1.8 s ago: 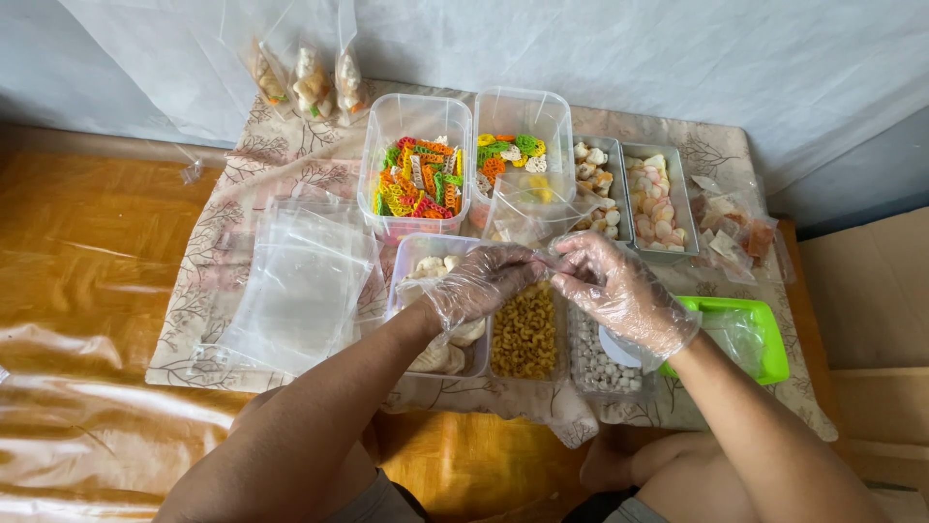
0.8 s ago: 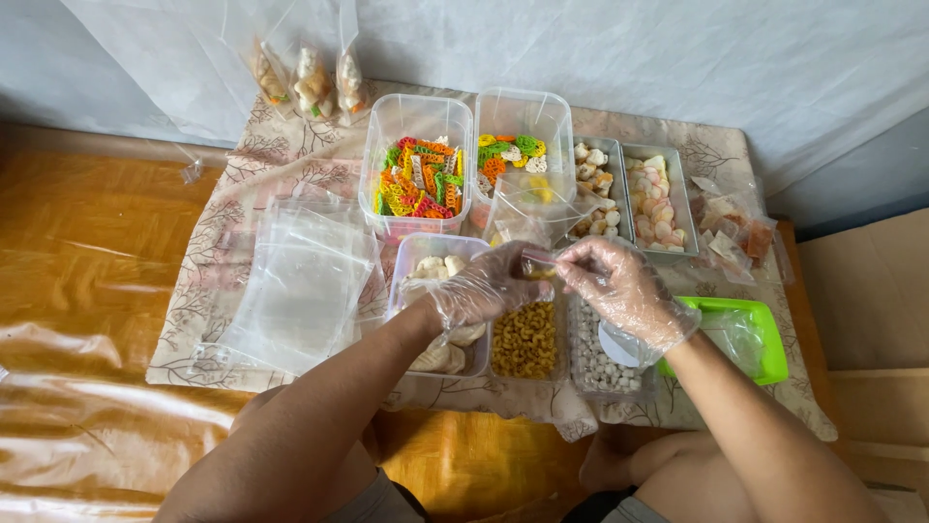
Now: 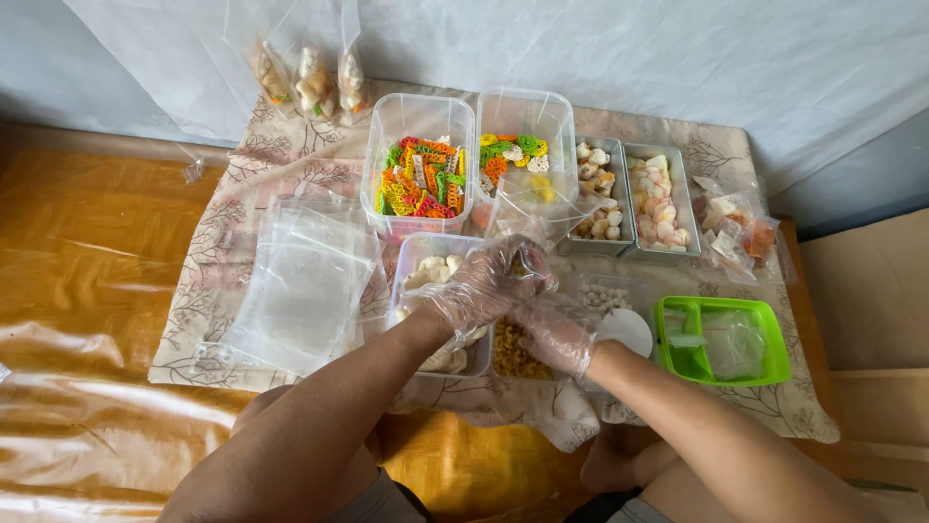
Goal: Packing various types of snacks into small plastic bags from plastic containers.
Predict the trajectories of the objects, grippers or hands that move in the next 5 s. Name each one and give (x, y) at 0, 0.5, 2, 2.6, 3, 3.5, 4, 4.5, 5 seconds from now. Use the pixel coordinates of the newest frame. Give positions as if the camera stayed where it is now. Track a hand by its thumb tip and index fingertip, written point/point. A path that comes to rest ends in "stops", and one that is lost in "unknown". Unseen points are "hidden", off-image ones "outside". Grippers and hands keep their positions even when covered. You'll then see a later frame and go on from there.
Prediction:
small clear bag of macaroni: (525, 266) (525, 265) (523, 268) (529, 270) (535, 273) (550, 264) (552, 275) (577, 230) (586, 173)
left hand: (548, 283)/(544, 254) (544, 283)/(541, 255) (541, 282)/(540, 261) (549, 287)/(542, 264) (561, 291)/(551, 270) (572, 282)/(568, 255) (545, 269)/(542, 255) (533, 227)/(529, 203) (512, 223)/(522, 194)
right hand: (516, 336)/(518, 318) (523, 321)/(526, 316) (522, 330)/(527, 321) (558, 258)/(560, 251) (546, 279)/(548, 271) (570, 264)/(569, 252) (570, 272)/(572, 264) (611, 227)/(616, 223) (614, 181)/(627, 177)

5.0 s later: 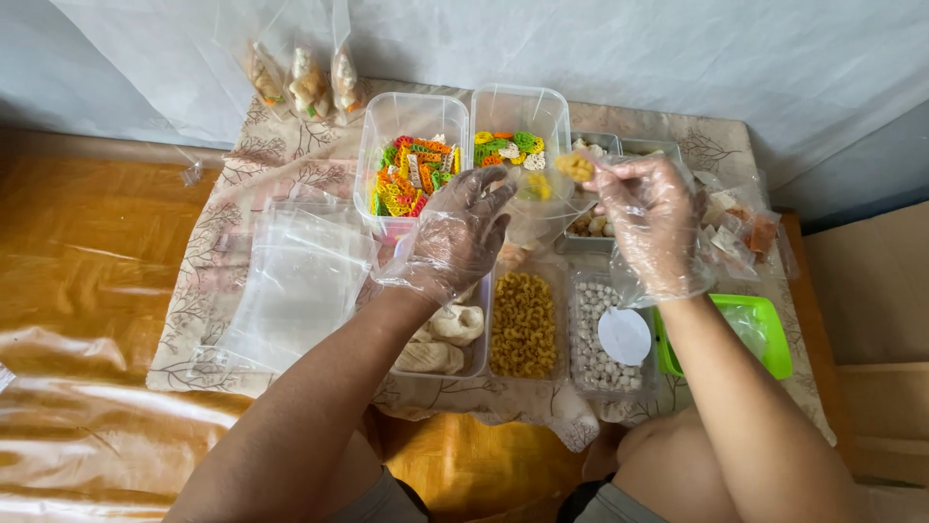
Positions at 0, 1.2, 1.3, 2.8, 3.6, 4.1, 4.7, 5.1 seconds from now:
clear stand-up zip pouch of mixed snacks: (531, 215) (525, 211) (527, 211) (574, 195) (592, 186) (578, 188) (582, 189) (561, 197)
small clear bag of macaroni: (576, 166) hidden hidden (569, 192) (578, 192) (569, 196) (574, 195) hidden
left hand: (504, 218)/(513, 189) (493, 209)/(493, 186) (496, 201)/(495, 183) (525, 212)/(524, 196) (546, 205)/(528, 206) (521, 216)/(512, 210) (531, 218)/(531, 212) (513, 206)/(510, 199)
right hand: (605, 173)/(617, 168) (572, 208)/(568, 197) (581, 195)/(577, 189) (679, 163)/(666, 160) (634, 212)/(625, 208) (619, 208)/(614, 205) (620, 199)/(620, 201) (597, 212)/(601, 208)

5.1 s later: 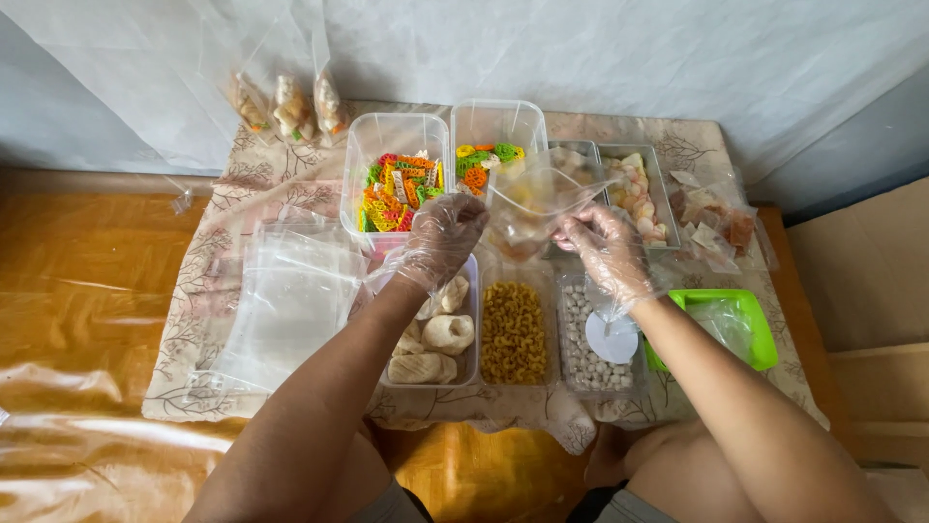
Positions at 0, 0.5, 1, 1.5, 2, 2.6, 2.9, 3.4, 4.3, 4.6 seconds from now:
clear stand-up zip pouch of mixed snacks: (534, 206) (533, 214) (525, 213) (513, 228) stops
small clear bag for white snack balls: (720, 325) (720, 325) (720, 325) (720, 325) (720, 325) (729, 339) (724, 331) (738, 323) (556, 297) (528, 283)
left hand: (489, 217)/(486, 211) (492, 225)/(488, 221) (486, 222)/(483, 217) (479, 231)/(474, 216) (495, 258)/(492, 243) (486, 280)/(478, 270) (480, 282)/(476, 269) (491, 286)/(487, 274) (572, 313)/(555, 256) (540, 279)/(550, 240)
right hand: (570, 218)/(575, 214) (562, 231)/(564, 223) (560, 224)/(564, 224) (556, 229)/(559, 223) (729, 282)/(731, 277) (723, 335)/(708, 313) (726, 323)/(725, 318) (765, 308)/(766, 304) (573, 283)/(579, 274) (539, 270)/(547, 264)

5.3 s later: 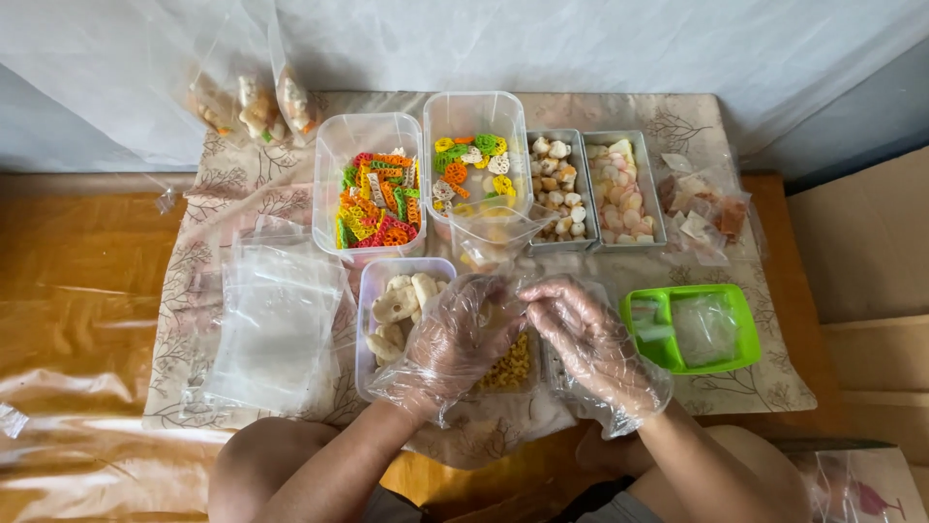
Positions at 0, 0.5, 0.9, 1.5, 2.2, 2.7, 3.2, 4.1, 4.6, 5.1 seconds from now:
small clear bag for white snack balls: (504, 308) (496, 300) (501, 307) (501, 311) (530, 337) (556, 333) (569, 323) (587, 333) stops
clear hinged container lid with round white label: (569, 363) (569, 363) (596, 324) (688, 329) (744, 314) stops
handful of small white snack balls: hidden hidden hidden hidden hidden hidden (609, 340) (632, 317) (639, 322) (641, 322)
left hand: (522, 310)/(502, 281) (524, 301)/(504, 276) (533, 295)/(507, 274) (539, 321)/(514, 288) (576, 339)/(552, 309) (584, 342)/(571, 310) (599, 328)/(585, 303) (607, 345)/(594, 315) stops
right hand: (531, 311)/(525, 300) (568, 288)/(593, 260) (548, 345)/(595, 270) (695, 298)/(706, 248) (610, 366)/(594, 342) (598, 362)/(595, 350) (609, 348)/(602, 336) (623, 325)/(624, 306) (622, 336)/(615, 316) (625, 335)/(615, 314)

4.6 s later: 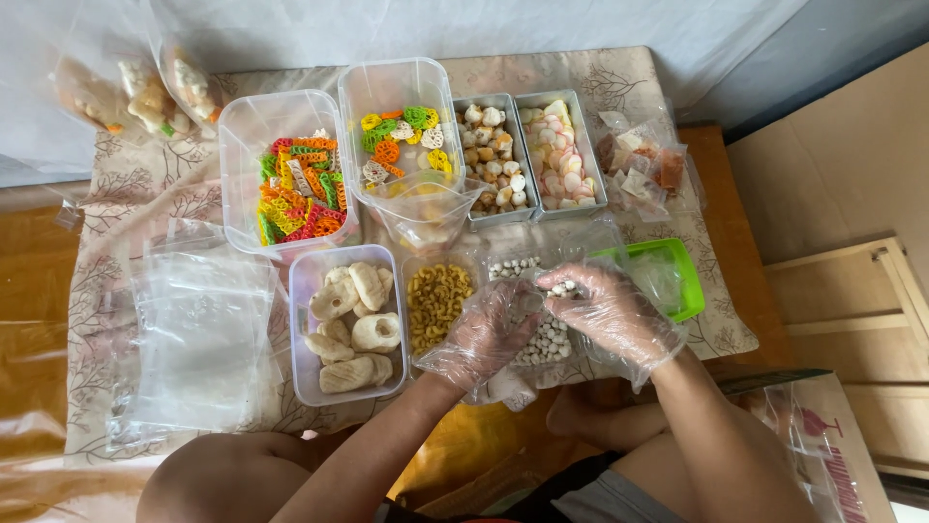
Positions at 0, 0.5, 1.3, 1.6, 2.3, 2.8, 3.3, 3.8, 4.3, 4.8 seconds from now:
small clear bag for white snack balls: (520, 307) (520, 306) (522, 304) (523, 304) (521, 303) (517, 298) (499, 289) (506, 294) stops
left hand: (543, 314)/(528, 285) (544, 314)/(529, 284) (546, 313)/(530, 281) (547, 314)/(531, 282) (547, 312)/(532, 282) (544, 307)/(530, 280) (527, 293)/(512, 264) (533, 301)/(516, 272) stops
right hand: (545, 305)/(537, 285) (548, 304)/(538, 284) (550, 303)/(539, 288) (552, 299)/(542, 287) (556, 297)/(540, 289) (563, 295)/(554, 284) (526, 335)/(524, 306) (529, 322)/(525, 309) (529, 324)/(535, 314) (532, 315)/(533, 314)

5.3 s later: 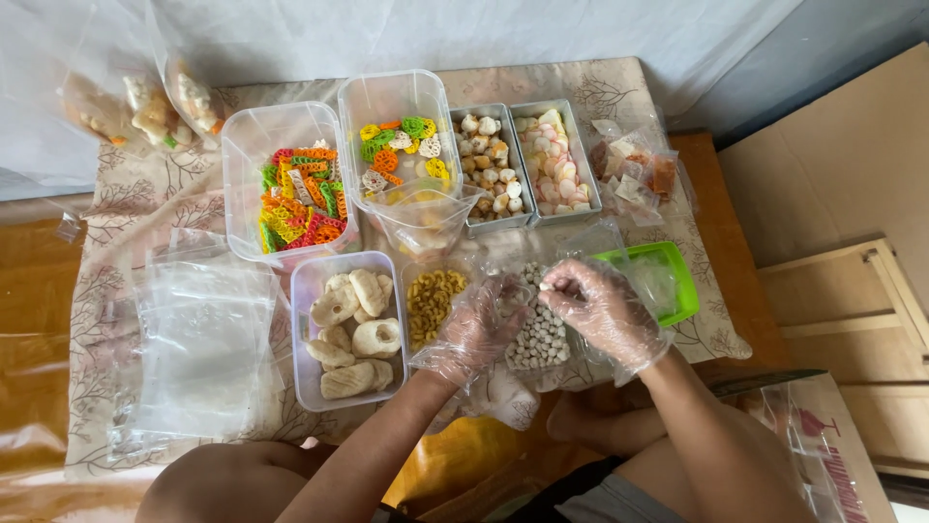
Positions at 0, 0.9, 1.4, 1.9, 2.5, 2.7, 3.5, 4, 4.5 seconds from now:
small clear bag for white snack balls: (508, 304) (511, 306) (508, 296) (507, 292) (507, 295) (503, 278) (496, 283) stops
left hand: (529, 310)/(512, 285) (538, 309)/(520, 283) (528, 303)/(515, 276) (523, 303)/(509, 272) (518, 306)/(513, 272) (516, 287)/(501, 266) (519, 296)/(496, 260) (528, 300)/(502, 263) (527, 304)/(507, 270)
right hand: (546, 298)/(544, 289) (540, 292)/(543, 277) (526, 292)/(529, 280) (523, 298)/(527, 284) (521, 290)/(514, 291) (542, 269)/(530, 265) (504, 343)/(515, 308) (503, 342)/(510, 323) (513, 325)/(522, 324)

